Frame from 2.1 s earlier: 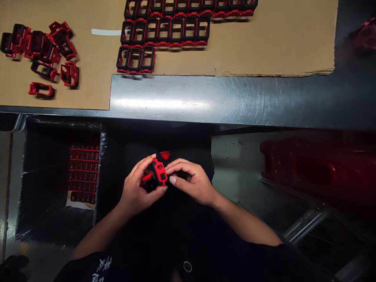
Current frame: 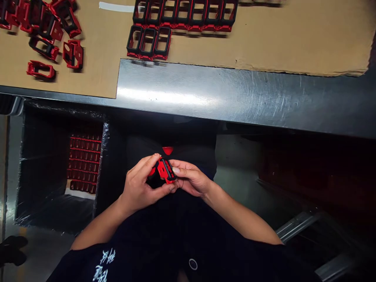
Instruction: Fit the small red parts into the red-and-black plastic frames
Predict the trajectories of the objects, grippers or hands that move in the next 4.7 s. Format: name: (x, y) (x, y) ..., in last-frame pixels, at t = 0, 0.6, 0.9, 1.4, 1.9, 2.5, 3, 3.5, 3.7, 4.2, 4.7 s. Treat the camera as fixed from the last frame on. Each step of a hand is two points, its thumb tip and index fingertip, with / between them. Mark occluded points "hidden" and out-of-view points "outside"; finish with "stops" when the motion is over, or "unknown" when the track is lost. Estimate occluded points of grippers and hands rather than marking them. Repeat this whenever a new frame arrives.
red-and-black plastic frame: (166, 170) (163, 171) (166, 172) (161, 177) (164, 179) (163, 183) stops
red-and-black plastic frame: (153, 175) (150, 179) (153, 180) (147, 181) (151, 185) (151, 189) stops
left hand: (172, 183)/(162, 155) (164, 183)/(159, 159) (166, 185)/(160, 159) (164, 200)/(157, 160) (170, 194)/(159, 170) (166, 191)/(157, 176) (168, 192)/(157, 174) (168, 193)/(158, 173) (169, 192)/(160, 173) (168, 191)/(161, 174) (169, 199)/(156, 167)
right hand: (172, 170)/(162, 167) (173, 170)/(164, 163) (169, 176)/(164, 166) (175, 176)/(167, 171) (169, 178)/(165, 178) (168, 179)/(161, 181) (169, 179)/(163, 182) (169, 180)/(162, 181) (169, 179)/(164, 181) (168, 180)/(165, 182) (166, 162)/(170, 178)

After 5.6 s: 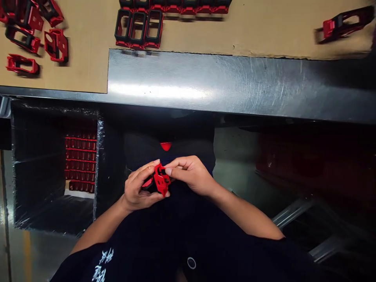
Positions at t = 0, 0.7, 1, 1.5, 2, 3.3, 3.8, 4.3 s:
red-and-black plastic frame: (162, 179) (164, 182) (163, 182) (164, 182) (154, 177) hidden hidden hidden
red-and-black plastic frame: (148, 184) (151, 188) (150, 188) (152, 188) (141, 181) hidden hidden (67, 177)
left hand: (169, 194)/(155, 166) (168, 193)/(159, 171) (168, 192)/(159, 171) (167, 191)/(161, 171) (161, 198)/(147, 162) unknown
right hand: (164, 170)/(162, 172) (166, 173)/(163, 174) (166, 173)/(162, 175) (164, 174)/(165, 177) (162, 163)/(160, 170) (155, 162)/(158, 164) (148, 162)/(152, 165) (150, 163)/(154, 165)

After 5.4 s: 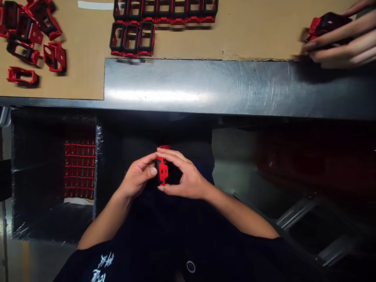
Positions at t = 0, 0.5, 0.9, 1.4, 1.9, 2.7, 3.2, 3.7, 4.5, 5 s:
red-and-black plastic frame: (163, 171) (161, 174) (161, 173) (162, 169) (159, 167) (162, 169) (163, 172) (163, 176) (158, 173) (111, 156)
left hand: (157, 168)/(162, 153) (158, 180)/(162, 154) (160, 184)/(155, 151) (160, 182)/(157, 151) (167, 185)/(156, 150) (165, 180)/(146, 153) (163, 178)/(145, 171) (171, 187)/(146, 157) (165, 182)/(141, 153) (115, 167)/(107, 143)
right hand: (160, 185)/(155, 154) (159, 186)/(156, 157) (170, 175)/(167, 171) (164, 183)/(164, 180) (163, 182)/(160, 183) (163, 181)/(161, 165) (166, 177)/(159, 164) (165, 171)/(157, 174) (159, 165)/(154, 167) (169, 157)/(163, 156)

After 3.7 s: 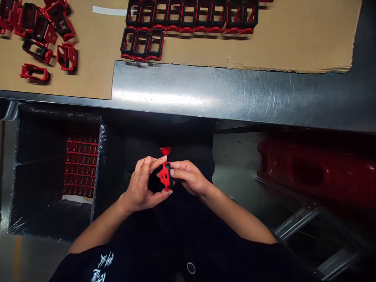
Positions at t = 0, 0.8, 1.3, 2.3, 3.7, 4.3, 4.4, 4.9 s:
red-and-black plastic frame: (165, 176) (160, 173) (116, 154) (46, 192) hidden hidden hidden hidden
red-and-black plastic frame: (250, 16) (250, 16) (250, 16) (250, 16) (250, 16) (250, 16) (248, 10) (164, 148)
red-and-black plastic frame: (234, 16) (234, 16) (234, 16) (234, 16) (234, 16) (234, 16) (233, 14) (153, 152)
left hand: (172, 188)/(150, 157) (167, 182)/(145, 152) (119, 165)/(112, 140) (34, 191)/(44, 194) (104, 205)/(101, 205) (87, 164)/(88, 160) (112, 160)/(110, 148) (168, 153)/(165, 147)
right hand: (167, 172)/(159, 174) (162, 166)/(155, 167) (172, 158)/(165, 157) (166, 156)/(165, 154) (155, 155)/(159, 151) (227, 42)/(232, 18) (225, 36)/(232, 18) (164, 179)/(158, 171)

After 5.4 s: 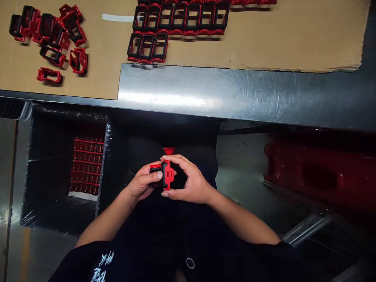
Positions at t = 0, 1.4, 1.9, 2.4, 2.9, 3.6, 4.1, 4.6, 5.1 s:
red-and-black plastic frame: (167, 175) (166, 168) (164, 169) (163, 170) (166, 171) (166, 170) (170, 173) (172, 175) (168, 168)
red-and-black plastic frame: (155, 173) (149, 172) (150, 173) (149, 174) (153, 175) (156, 176) (152, 177) (149, 178) (153, 178)
left hand: (163, 172)/(169, 168) (160, 176)/(161, 158) (168, 184)/(159, 154) (166, 181)/(158, 153) (167, 182)/(162, 155) (165, 180)/(153, 156) (160, 183)/(158, 164) (164, 187)/(161, 163) (167, 187)/(162, 155)
right hand: (161, 193)/(161, 158) (166, 184)/(168, 180) (167, 182)/(165, 182) (171, 178)/(165, 178) (172, 172)/(165, 163) (163, 180)/(163, 165) (171, 179)/(165, 168) (176, 173)/(169, 168) (169, 178)/(165, 167)

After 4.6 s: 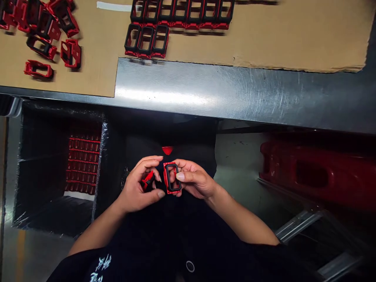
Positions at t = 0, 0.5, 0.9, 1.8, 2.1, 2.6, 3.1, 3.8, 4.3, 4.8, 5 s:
red-and-black plastic frame: (172, 178) (167, 171) (159, 178) (165, 182) stops
red-and-black plastic frame: (147, 181) (152, 181) (146, 182) hidden hidden hidden hidden (149, 191) (151, 189) stops
left hand: (164, 190)/(160, 165) (167, 190)/(161, 156) (161, 198)/(157, 161) (166, 190)/(163, 181) (165, 191)/(157, 179) (166, 192)/(157, 178) (167, 192)/(161, 179) (168, 194)/(158, 175) (171, 196)/(159, 171) (170, 195)/(164, 175) (169, 194)/(162, 174)
right hand: (176, 176)/(169, 169) (168, 181)/(165, 168) (175, 179)/(164, 172) (167, 178)/(164, 184) (168, 180)/(162, 187) (169, 180)/(163, 186) (164, 179)/(165, 185) (164, 181)/(166, 183) (169, 174)/(168, 178) stops

